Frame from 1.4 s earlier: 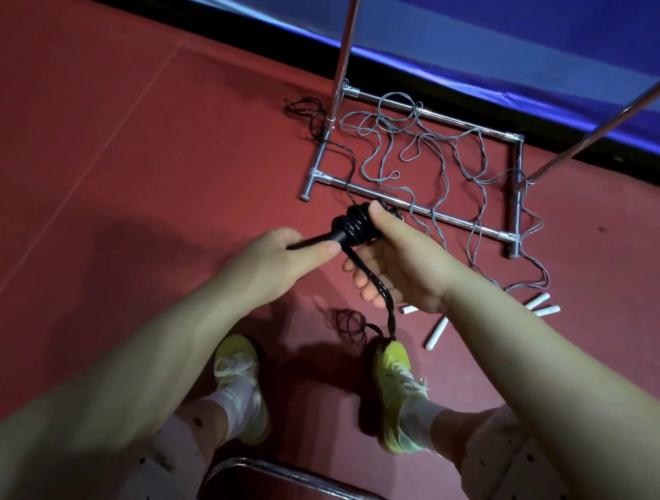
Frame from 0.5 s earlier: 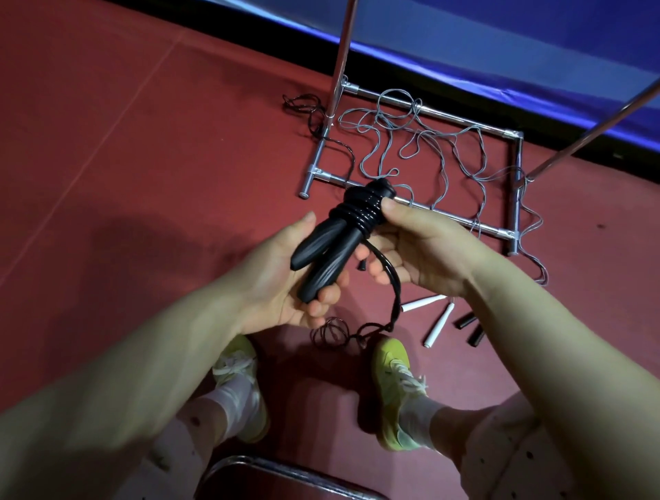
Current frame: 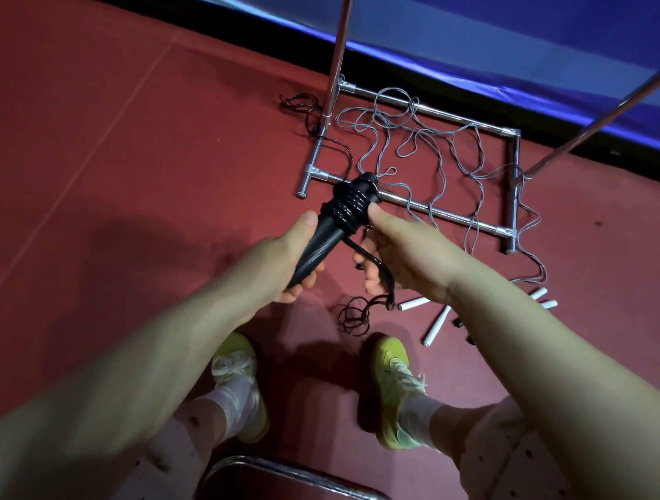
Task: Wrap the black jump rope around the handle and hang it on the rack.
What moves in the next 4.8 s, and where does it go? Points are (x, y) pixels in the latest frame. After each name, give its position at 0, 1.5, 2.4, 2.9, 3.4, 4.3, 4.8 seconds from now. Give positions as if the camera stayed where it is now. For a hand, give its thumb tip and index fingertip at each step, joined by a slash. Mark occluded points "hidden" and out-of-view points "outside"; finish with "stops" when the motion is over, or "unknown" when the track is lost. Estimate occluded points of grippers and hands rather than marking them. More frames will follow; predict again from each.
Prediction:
black jump rope with thick handles: (340, 216) (336, 224) (330, 226) (335, 233) (348, 237) (329, 250) (342, 240)
left hand: (315, 208)/(324, 272) (316, 217)/(339, 277) (333, 255)/(301, 235) (333, 268)/(304, 251) (337, 225)/(350, 293) (338, 276)/(293, 275) (337, 205)/(357, 299)
right hand: (361, 203)/(355, 259) (355, 209)/(350, 276) (338, 216)/(348, 266) (348, 209)/(352, 259) (358, 216)/(380, 251) (334, 229)/(345, 269) (353, 207)/(357, 265)

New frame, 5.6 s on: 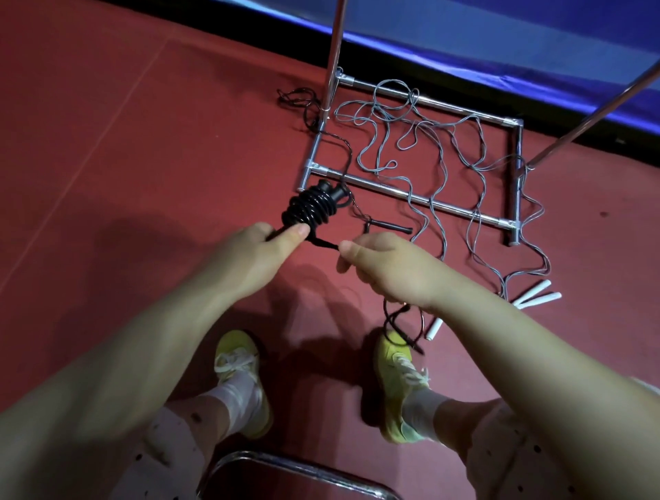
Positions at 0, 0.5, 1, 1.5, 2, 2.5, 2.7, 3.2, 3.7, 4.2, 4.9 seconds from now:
black jump rope with thick handles: (307, 210) (332, 247) (371, 298) (370, 253) (341, 207) (346, 247) (336, 254) (320, 233) (332, 223) (339, 225) (343, 250)
left hand: (303, 218)/(275, 256) (325, 259)/(302, 264) (352, 312)/(353, 303) (348, 268)/(344, 288) (332, 221)/(318, 237) (321, 200)/(368, 295) (339, 206)/(377, 302) (308, 188)/(338, 266) (341, 232)/(326, 262) (330, 240)/(327, 248) (330, 210)/(353, 298)
right hand: (338, 240)/(339, 272) (360, 230)/(362, 238) (375, 256)/(378, 261) (391, 221)/(371, 229) (349, 223)/(344, 236) (372, 237)/(372, 252) (354, 253)/(377, 271) (346, 209)/(357, 275) (340, 218)/(340, 271) (350, 211)/(350, 257) (344, 220)/(362, 260)

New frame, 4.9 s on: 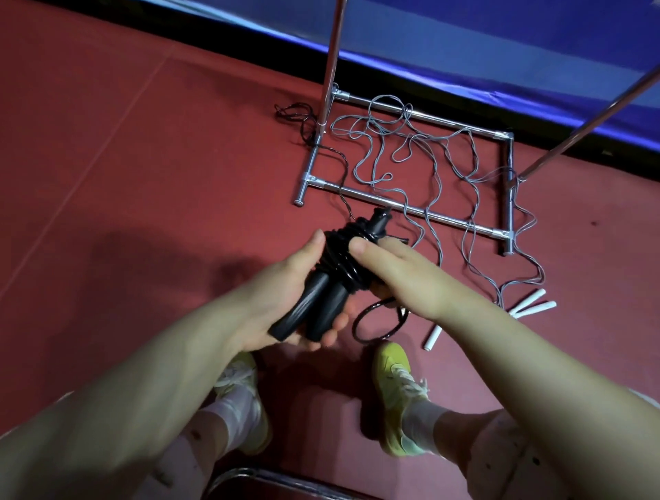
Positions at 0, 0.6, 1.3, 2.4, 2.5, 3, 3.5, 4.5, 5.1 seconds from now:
black jump rope with thick handles: (342, 266) (313, 220) (248, 198) (320, 242) (324, 245) (309, 238) (321, 234) (335, 241) (338, 265)
left hand: (329, 227)/(353, 313) (281, 196)/(334, 246) (214, 183)/(276, 213) (298, 212)/(336, 263) (305, 218)/(338, 275) (299, 222)/(315, 272) (305, 211)/(342, 262) (344, 259)/(328, 249) (331, 242)/(329, 296)
right hand: (343, 237)/(361, 275) (348, 251)/(347, 269) (414, 188)/(411, 194) (367, 211)/(351, 284) (360, 224)/(366, 291) (356, 237)/(395, 262) (360, 248)/(346, 250) (345, 220)/(346, 272) (358, 240)/(365, 268)

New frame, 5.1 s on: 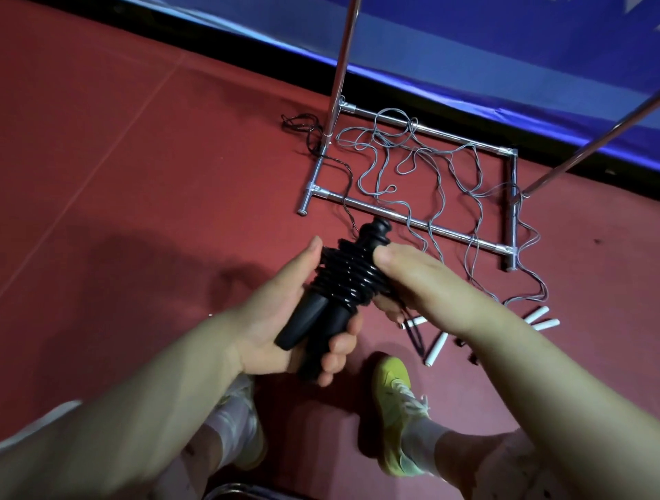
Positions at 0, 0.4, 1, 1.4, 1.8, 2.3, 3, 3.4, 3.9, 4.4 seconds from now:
black jump rope with thick handles: (343, 280) (340, 265) (323, 257) (372, 363) (393, 307) (373, 294) (359, 276) (361, 288) (358, 277) (348, 279)
left hand: (337, 256)/(333, 313) (332, 234)/(354, 295) (318, 238)/(328, 287) (355, 302)/(362, 329) (369, 270)/(386, 292) (361, 244)/(404, 279) (364, 239)/(386, 281) (364, 256)/(378, 277) (342, 226)/(373, 236) (372, 244)/(388, 255)
right hand: (365, 256)/(371, 285) (361, 240)/(376, 283) (409, 242)/(407, 242) (346, 284)/(343, 289) (414, 200)/(416, 204) (421, 198)/(393, 211) (469, 168)/(473, 181) (416, 223)/(407, 224) (423, 201)/(414, 218) (410, 199)/(403, 214)

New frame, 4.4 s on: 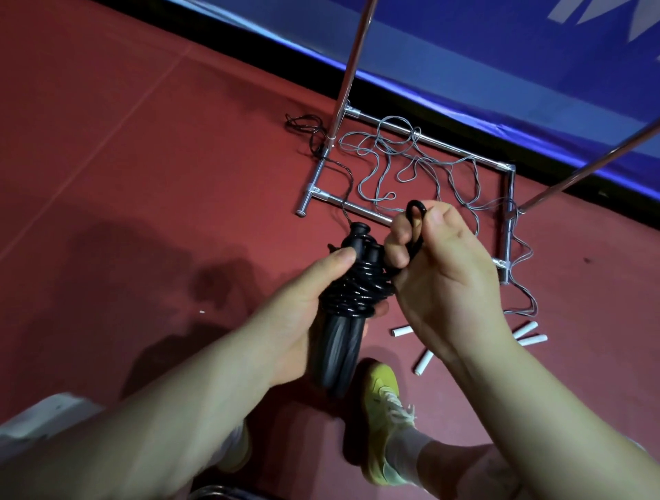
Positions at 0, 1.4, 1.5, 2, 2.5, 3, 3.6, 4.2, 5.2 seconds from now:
black jump rope with thick handles: (354, 287) (340, 300) (340, 301) (345, 308) (347, 312) (340, 304) (341, 308) (350, 327) (339, 326)
left hand: (380, 253)/(394, 264) (356, 326)/(357, 276) (357, 327)/(359, 276) (359, 335)/(368, 277) (363, 337)/(366, 285) (358, 332)/(351, 288) (358, 332)/(353, 286) (354, 350)/(356, 313) (346, 354)/(352, 311)
right hand: (421, 210)/(413, 225) (356, 280)/(370, 286) (355, 285)/(371, 288) (361, 286)/(372, 291) (358, 289)/(370, 288) (356, 285)/(362, 287) (357, 257)/(358, 287) (363, 309)/(366, 310) (359, 306)/(359, 310)

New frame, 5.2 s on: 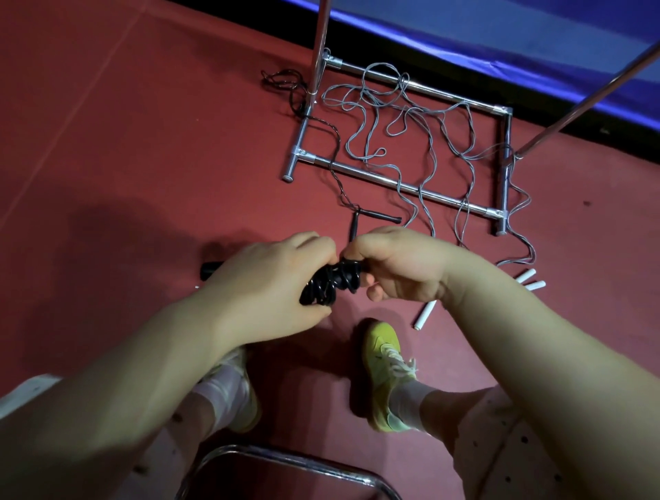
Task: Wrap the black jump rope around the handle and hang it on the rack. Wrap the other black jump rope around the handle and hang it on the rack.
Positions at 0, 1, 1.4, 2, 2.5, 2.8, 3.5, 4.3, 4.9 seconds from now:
black jump rope with thick handles: (324, 283) (372, 263) (533, 36) hidden hidden hidden hidden hidden hidden
black jump rope with slim handles: (337, 140) (337, 140) (337, 140) (337, 140) (337, 140) (337, 140) (337, 140) (337, 140) (338, 179)
left hand: (332, 311)/(335, 266) (394, 260)/(378, 241) (626, 20)/(540, 2) unknown
right hand: (344, 263)/(344, 266) (396, 173)/(405, 182) outside unknown

